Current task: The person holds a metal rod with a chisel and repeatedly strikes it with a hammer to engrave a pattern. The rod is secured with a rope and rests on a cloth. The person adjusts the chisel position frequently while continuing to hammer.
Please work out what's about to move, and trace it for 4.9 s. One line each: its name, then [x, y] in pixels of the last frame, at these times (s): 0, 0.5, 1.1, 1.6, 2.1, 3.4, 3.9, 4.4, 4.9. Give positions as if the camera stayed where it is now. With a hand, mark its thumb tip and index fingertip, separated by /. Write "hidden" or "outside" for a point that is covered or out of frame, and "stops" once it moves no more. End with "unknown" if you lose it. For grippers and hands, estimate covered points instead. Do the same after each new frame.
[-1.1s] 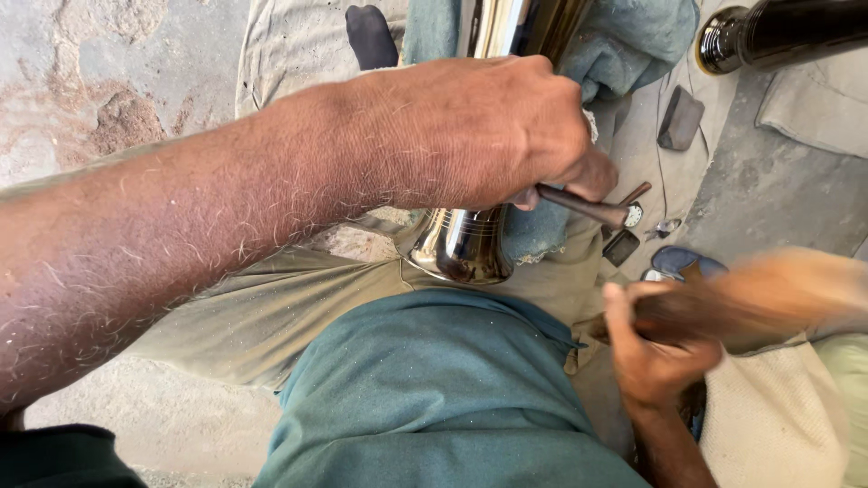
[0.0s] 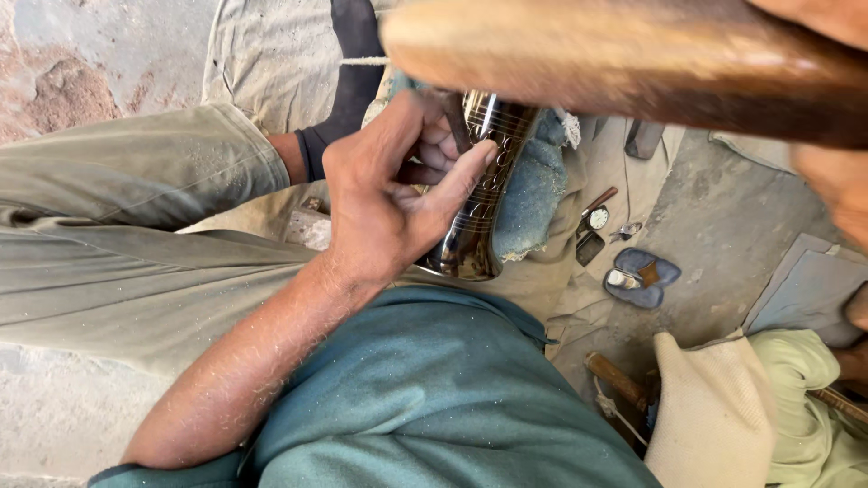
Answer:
metal chisel: [457, 122] [514, 119] [557, 155] [547, 148] [400, 270] [535, 97] [454, 120] [444, 103] [463, 108]
wooden club mallet: [651, 61] [816, 154] [741, 158] [765, 133] [747, 283] [789, 72] [637, 52] [775, 11] [587, 41]
left hand: [485, 151]/[445, 139] [519, 165]/[509, 117] [525, 186]/[595, 131] [517, 184]/[572, 126] [416, 327]/[396, 308] [517, 140]/[527, 87] [481, 127]/[443, 122] [485, 120]/[442, 109] [496, 125]/[466, 90]
right hand: [697, 114]/[717, 78] [740, 116]/[769, 76] [664, 236]/[694, 220] [708, 224]/[752, 182] [635, 260]/[686, 257] [722, 145]/[734, 145] [742, 127]/[753, 114] [762, 134]/[768, 108] [760, 156]/[763, 119]

